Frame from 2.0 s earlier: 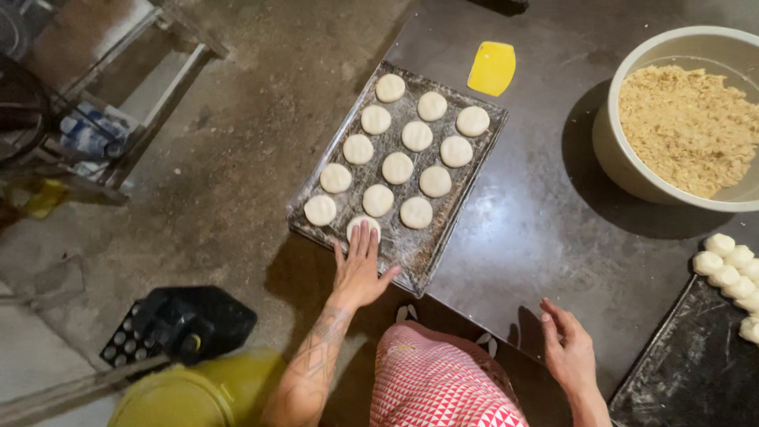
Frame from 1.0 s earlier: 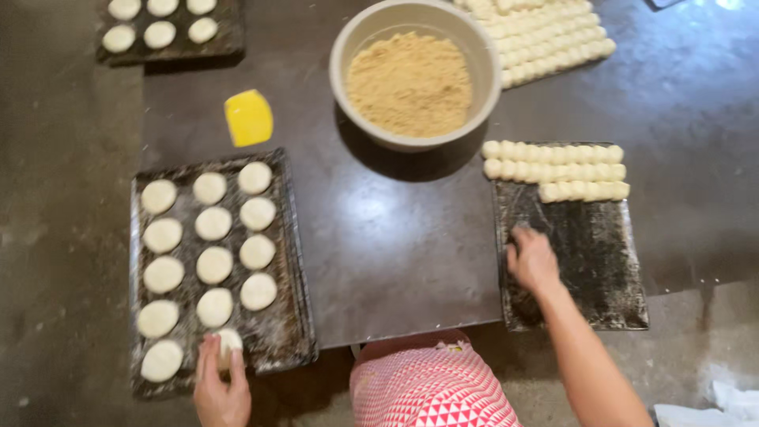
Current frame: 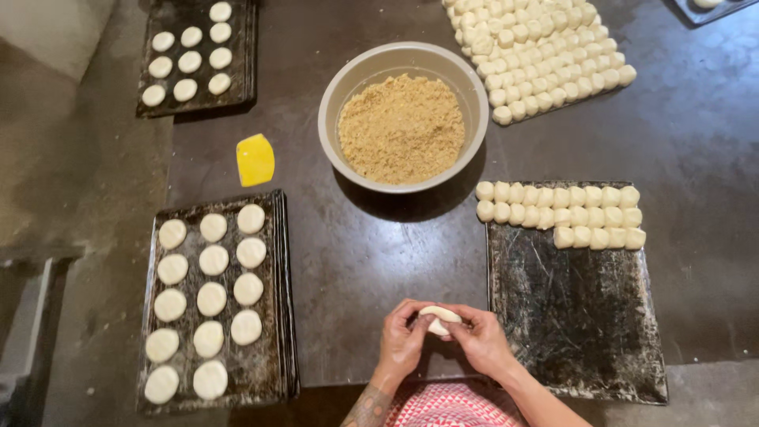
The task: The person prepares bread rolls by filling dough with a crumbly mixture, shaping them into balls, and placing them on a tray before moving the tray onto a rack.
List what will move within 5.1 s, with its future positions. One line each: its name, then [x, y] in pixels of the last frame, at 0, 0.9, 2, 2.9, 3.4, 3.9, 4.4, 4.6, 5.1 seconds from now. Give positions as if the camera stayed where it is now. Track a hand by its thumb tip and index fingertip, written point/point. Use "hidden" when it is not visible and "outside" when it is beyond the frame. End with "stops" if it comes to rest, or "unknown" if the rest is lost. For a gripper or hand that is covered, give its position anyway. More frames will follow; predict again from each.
pale dough piece: [440, 319] [301, 348] [365, 181] [304, 284] [334, 263] [372, 299] [421, 334] [425, 329] [380, 345]
left hand: [431, 318]/[431, 312] [325, 333]/[315, 332] [379, 188]/[366, 170] [316, 279]/[305, 271] [342, 257]/[336, 246] [379, 291]/[380, 297] [414, 336]/[414, 329] [414, 327]/[416, 328] [394, 347]/[392, 329]
right hand: [444, 323]/[436, 305] [413, 133]/[414, 122] [349, 182]/[349, 176] [368, 234]/[369, 226] [329, 260]/[330, 250] [383, 310]/[380, 290] [423, 337]/[419, 326] [428, 330]/[423, 324] [388, 303]/[387, 270]

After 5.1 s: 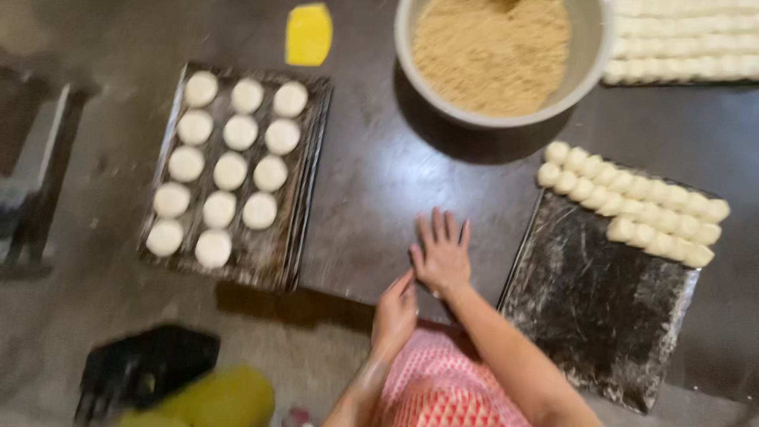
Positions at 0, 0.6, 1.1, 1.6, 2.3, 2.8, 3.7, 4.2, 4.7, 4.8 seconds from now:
dark metal baking tray: [232, 174] [232, 174] [232, 174] [253, 168] [254, 207] [496, 343] hidden hidden hidden hidden
pale dough piece: [394, 275] [334, 277] [254, 251] [264, 244] [322, 267] outside outside hidden hidden hidden
left hand: [409, 281]/[411, 264] [323, 289]/[324, 274] [246, 268]/[237, 248] [145, 240]/[144, 239] [197, 297]/[202, 263] [374, 315]/[394, 291] outside outside outside outside
right hand: [416, 239]/[425, 206] [488, 270]/[484, 256] [389, 262]/[389, 248] [377, 277]/[380, 264] [345, 235]/[360, 228] outside outside outside outside outside

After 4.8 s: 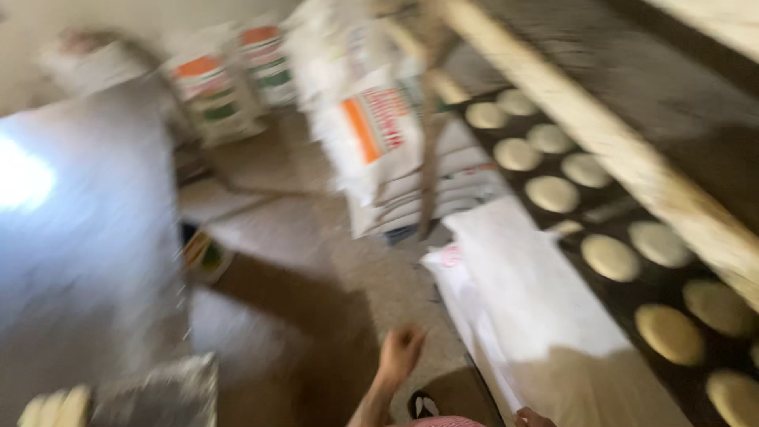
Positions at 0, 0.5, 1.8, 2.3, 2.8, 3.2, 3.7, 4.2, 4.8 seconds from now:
left hand: [421, 332]/[418, 344] outside outside outside outside outside outside outside outside
right hand: [500, 400]/[507, 399] [413, 401]/[415, 386] outside outside outside outside outside outside outside

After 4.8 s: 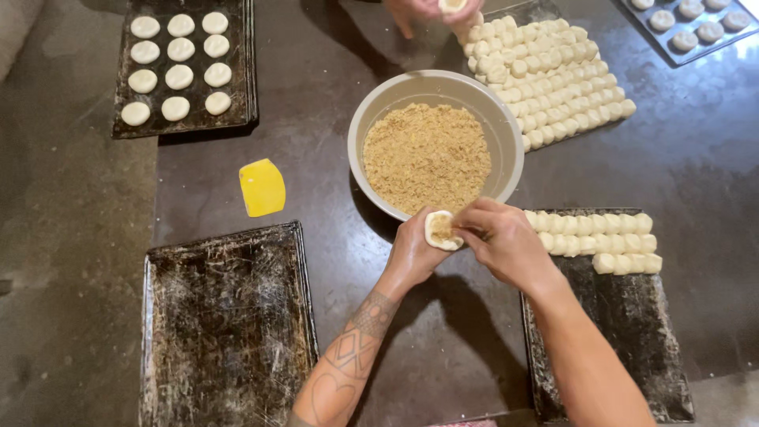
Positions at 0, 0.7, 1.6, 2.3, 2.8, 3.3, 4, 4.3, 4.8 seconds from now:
pale dough piece: [442, 230] [352, 367] [422, 285] [474, 359] [473, 355] [483, 373] [178, 294] [161, 272] [181, 270]
left hand: [462, 240]/[450, 218] [374, 368]/[360, 357] [441, 295]/[430, 269] [481, 369]/[468, 350] [467, 369]/[468, 359] [479, 378]/[469, 348] [191, 298]/[166, 286] [202, 273]/[155, 263] [171, 280]/[166, 268]
right hand: [452, 234]/[447, 219] [414, 191]/[416, 186] [449, 308]/[438, 276] [484, 370]/[476, 353] [482, 345]/[473, 335] [475, 330]/[471, 301] [485, 368]/[484, 351] [479, 363]/[480, 347] [500, 361]/[503, 346]

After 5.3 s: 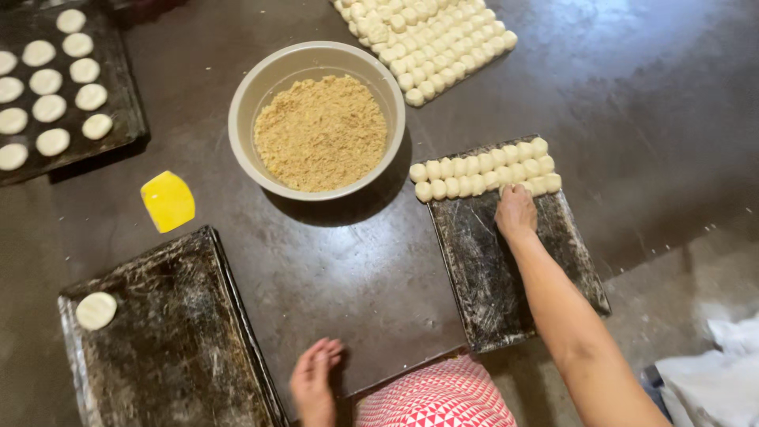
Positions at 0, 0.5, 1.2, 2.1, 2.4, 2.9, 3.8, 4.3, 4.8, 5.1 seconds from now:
pale dough piece: [508, 190] [442, 286] [344, 286] [277, 376] [299, 294] [343, 155] [304, 209] [330, 318] [413, 317] [416, 315]
left hand: [320, 353]/[324, 342] [439, 286]/[441, 277] [350, 281]/[347, 278] [286, 363]/[278, 364] [307, 289]/[297, 280] [354, 163]/[337, 147] [310, 205]/[304, 201] [333, 296]/[351, 312] [409, 319]/[409, 314] [410, 323]/[414, 316]
right hand: [502, 203]/[505, 194] [464, 289]/[455, 278] [358, 306]/[330, 280] [300, 153]/[295, 149] [327, 145]/[329, 149] [323, 157]/[325, 149] [319, 184]/[319, 177] [359, 311]/[349, 281] [419, 322]/[413, 308] [421, 307]/[414, 298]

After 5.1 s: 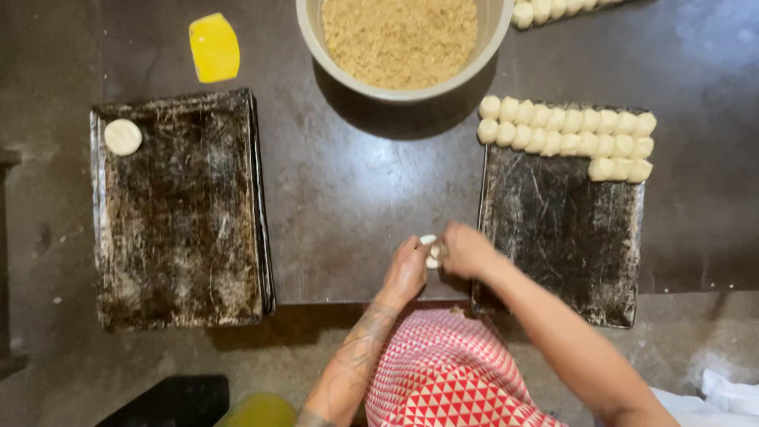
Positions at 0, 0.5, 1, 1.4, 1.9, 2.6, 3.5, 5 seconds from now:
pale dough piece: [432, 251] [368, 237] [303, 223] [161, 128] [175, 129] stops
pale dough piece: [600, 168] [600, 168] [600, 168] [600, 168] [600, 168] [567, 167] [408, 204] [347, 159]
left hand: [423, 256]/[429, 251] [439, 262]/[434, 243] [295, 223]/[304, 212] [197, 139]/[163, 118] [146, 134]/[137, 112] [400, 263]/[400, 244] [417, 206]/[414, 201] [357, 158]/[344, 148]
right hand: [439, 246]/[436, 235] [429, 219]/[430, 196] [457, 254]/[459, 242] [417, 243]/[420, 231] [438, 246]/[446, 233] [566, 166]/[567, 160] [419, 237]/[404, 197] [400, 31]/[404, 40]

